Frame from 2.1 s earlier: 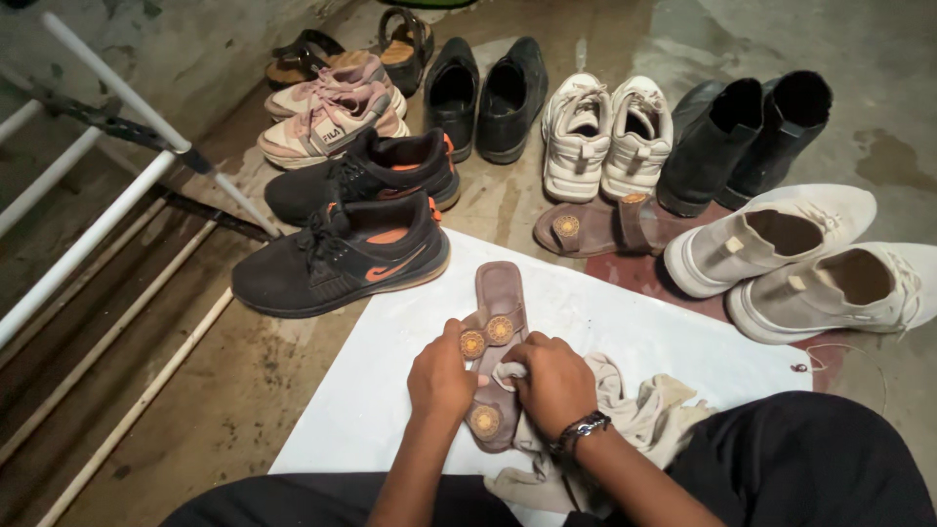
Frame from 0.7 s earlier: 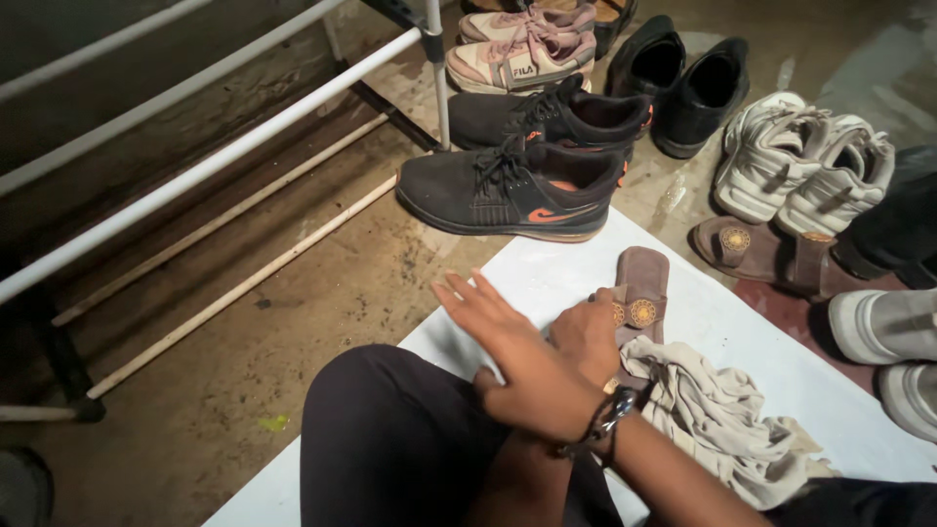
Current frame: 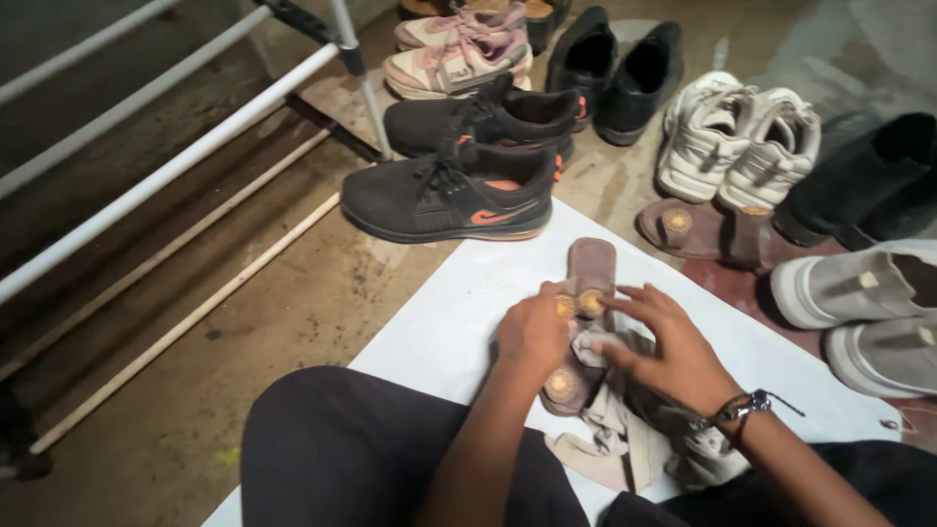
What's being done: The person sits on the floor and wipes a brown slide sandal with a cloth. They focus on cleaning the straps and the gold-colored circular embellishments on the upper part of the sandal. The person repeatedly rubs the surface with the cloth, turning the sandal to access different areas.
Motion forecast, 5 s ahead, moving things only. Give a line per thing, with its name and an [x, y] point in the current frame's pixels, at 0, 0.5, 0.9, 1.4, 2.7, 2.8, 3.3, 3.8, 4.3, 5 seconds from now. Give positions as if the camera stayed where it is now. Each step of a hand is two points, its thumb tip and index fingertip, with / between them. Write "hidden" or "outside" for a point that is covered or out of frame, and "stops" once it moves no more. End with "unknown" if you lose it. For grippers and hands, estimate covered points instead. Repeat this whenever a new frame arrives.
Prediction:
brown slide sandal with gold medallions: [583, 322] [590, 326] [597, 329] [618, 335] [620, 337] [620, 337] [620, 334] [614, 336] stops
beige cleaning cloth: [630, 417] [656, 426] [665, 436] [689, 451] [697, 458] [696, 459] [679, 446] [686, 455] [687, 457] [674, 447]
left hand: [570, 323]/[552, 296] [573, 335]/[549, 298] [579, 337]/[554, 303] [595, 340]/[571, 304] [596, 342]/[571, 307] [598, 343]/[571, 308] [598, 339]/[573, 307] [555, 293]/[532, 324] [481, 252]/[444, 217] [605, 394]/[595, 290]
right hand: [604, 353]/[604, 300] [629, 362]/[610, 322] [618, 388]/[596, 368] [635, 419]/[609, 395] [639, 422]/[607, 403] [638, 420]/[608, 402] [649, 389]/[622, 371] [637, 406]/[617, 385] [633, 403]/[614, 384] [644, 387]/[626, 367]

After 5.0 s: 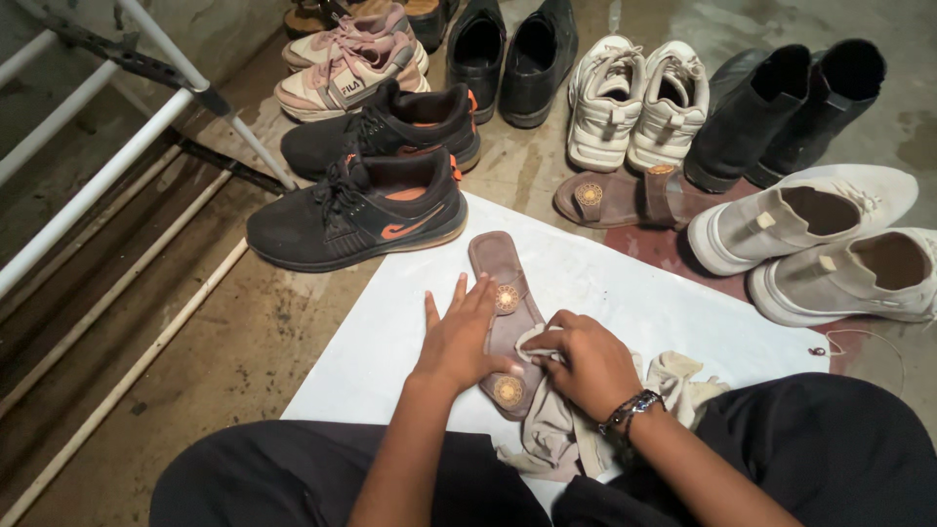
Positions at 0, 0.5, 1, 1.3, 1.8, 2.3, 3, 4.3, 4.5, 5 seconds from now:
beige cleaning cloth: [583, 413] [581, 406] [574, 400] [569, 407] [572, 408] [568, 399] [576, 428] [583, 424] [577, 422] [574, 432]
right hand: [546, 363]/[527, 349] [540, 335]/[519, 326] [532, 320]/[535, 294] [528, 330]/[514, 311] [534, 330]/[516, 305] [521, 308]/[508, 287] [531, 385]/[508, 369] [563, 375]/[539, 359] [570, 367]/[538, 343] [542, 390]/[521, 369]

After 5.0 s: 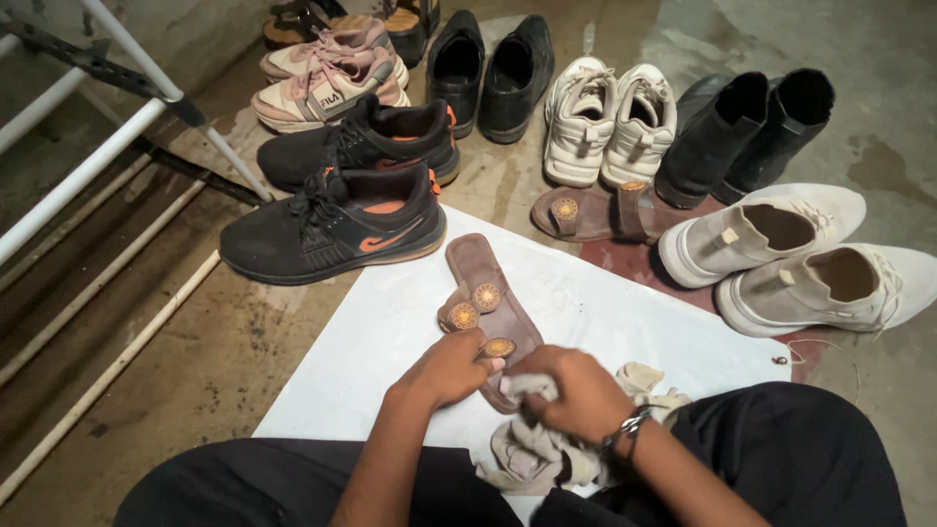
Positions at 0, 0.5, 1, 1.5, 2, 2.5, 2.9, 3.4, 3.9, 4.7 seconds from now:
beige cleaning cloth: [559, 439] [565, 435] [563, 423] [553, 406] [552, 410] [555, 419] [558, 413] [555, 404] [565, 415] [599, 395]
left hand: [499, 365]/[483, 356] [500, 362]/[481, 355] [503, 367]/[483, 352] [507, 403]/[483, 348] [504, 401]/[486, 351] [508, 402]/[483, 350] [507, 401]/[483, 349] [508, 399]/[484, 350] [516, 394]/[490, 345] [470, 287]/[457, 277]
right hand: [528, 399]/[507, 378] [524, 377]/[520, 358] [536, 348]/[529, 331] [519, 317]/[525, 297] [512, 328]/[512, 312] [522, 350]/[527, 331] [521, 348]/[531, 326] [519, 315]/[531, 298] [536, 360]/[544, 339] [602, 293]/[619, 283]

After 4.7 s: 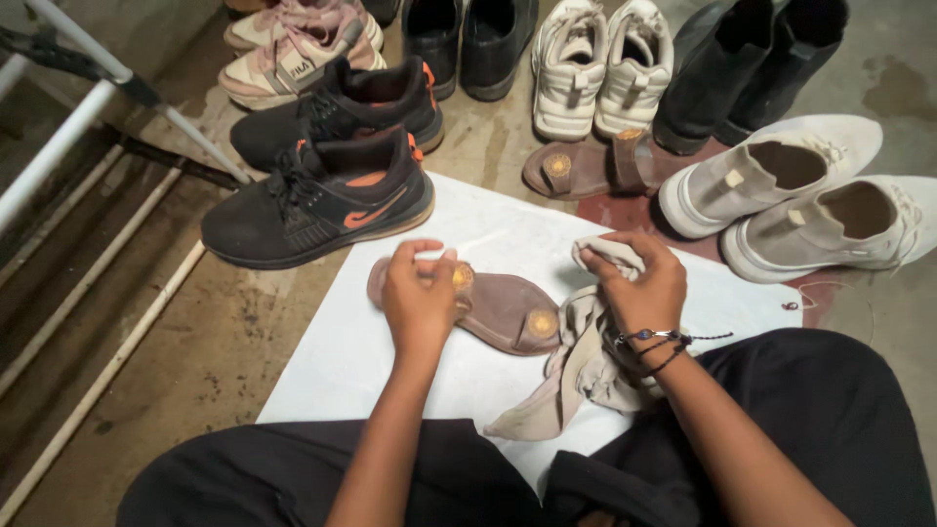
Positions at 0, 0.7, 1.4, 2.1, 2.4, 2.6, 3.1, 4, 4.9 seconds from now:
brown slide sandal with gold medallions: [471, 303] [484, 275] [493, 291] [486, 290] [490, 286] [490, 290] [483, 292] [481, 288] [483, 295]
beige cleaning cloth: [589, 356] [615, 311] [602, 338] [587, 347] [587, 348] [590, 351] [601, 358] [577, 363] [561, 367]
left hand: [452, 256]/[438, 247] [432, 271]/[439, 263] [528, 339]/[484, 266] [466, 289]/[436, 265] [507, 309]/[467, 309] [502, 316]/[478, 302] [471, 294]/[462, 300] stops
right hand: [587, 253]/[604, 241] [648, 219]/[667, 205] [598, 263]/[610, 239] [525, 296]/[525, 276] [523, 305]/[519, 282] [525, 303]/[521, 284] [489, 333]/[485, 321] [466, 358]/[459, 337] [522, 305]/[514, 278]

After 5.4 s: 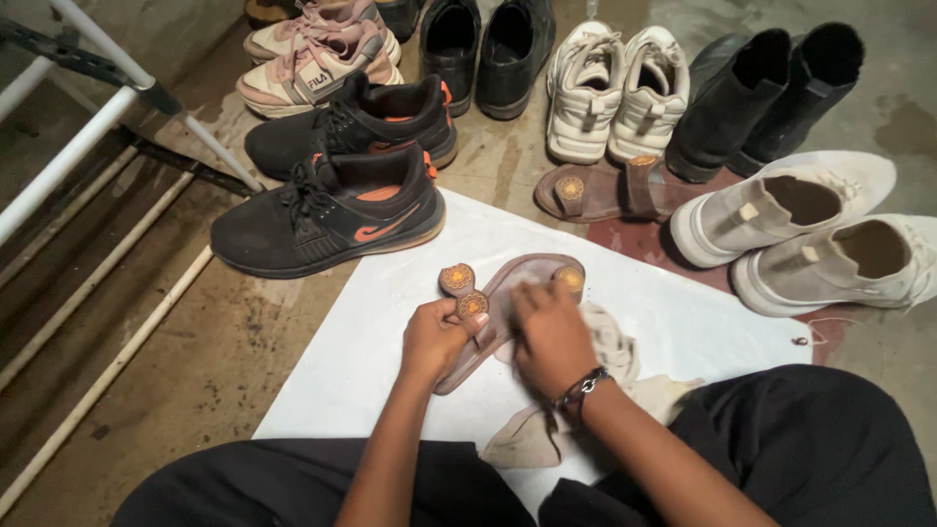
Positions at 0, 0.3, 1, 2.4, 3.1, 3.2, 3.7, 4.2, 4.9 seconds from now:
beige cleaning cloth: [578, 395] [565, 392] [565, 396] [566, 387] [569, 374] [566, 373] [575, 383] [557, 392] [557, 402]
left hand: [484, 320]/[478, 320] [484, 320]/[477, 321] [482, 320]/[472, 320] [468, 300]/[469, 319] stops
right hand: [527, 335]/[509, 292] [533, 321]/[510, 275] [547, 347]/[523, 299] [597, 305]/[594, 271] [589, 285]/[583, 250] [565, 292]/[563, 251] [539, 335]/[526, 289] [539, 320]/[533, 275] [530, 343]/[492, 304]

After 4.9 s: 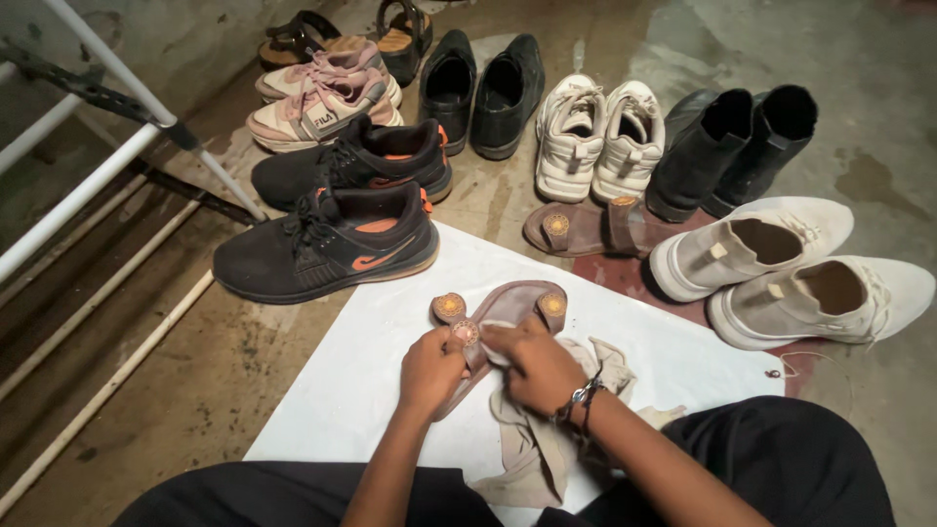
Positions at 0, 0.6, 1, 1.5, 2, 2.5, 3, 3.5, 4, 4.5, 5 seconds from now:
brown slide sandal with gold medallions: [485, 340] [485, 338] [481, 340] [490, 336] [487, 335] [484, 333] [487, 342] [486, 337] [503, 332] stops
beige cleaning cloth: [549, 427] [539, 415] [552, 420] [567, 394] [563, 393] [562, 400] [547, 426] [578, 421] [574, 433] [586, 416] [583, 417]
left hand: [463, 330]/[465, 354] [464, 333]/[467, 353] [458, 338]/[462, 351] [464, 332]/[465, 355] [463, 330]/[466, 353] [456, 326]/[462, 339] [465, 336]/[456, 350] [460, 331]/[461, 341] [474, 332]/[464, 294] [466, 349]/[477, 318] [460, 346]/[472, 320]
right hand: [523, 369]/[486, 331] [519, 336]/[494, 300] [510, 363]/[476, 321] [587, 313]/[582, 299] [545, 316]/[513, 287] [569, 342]/[555, 297] [544, 365]/[536, 332] [485, 447]/[453, 416] [515, 387]/[508, 354] [486, 392]/[480, 338] [492, 392]/[487, 351]

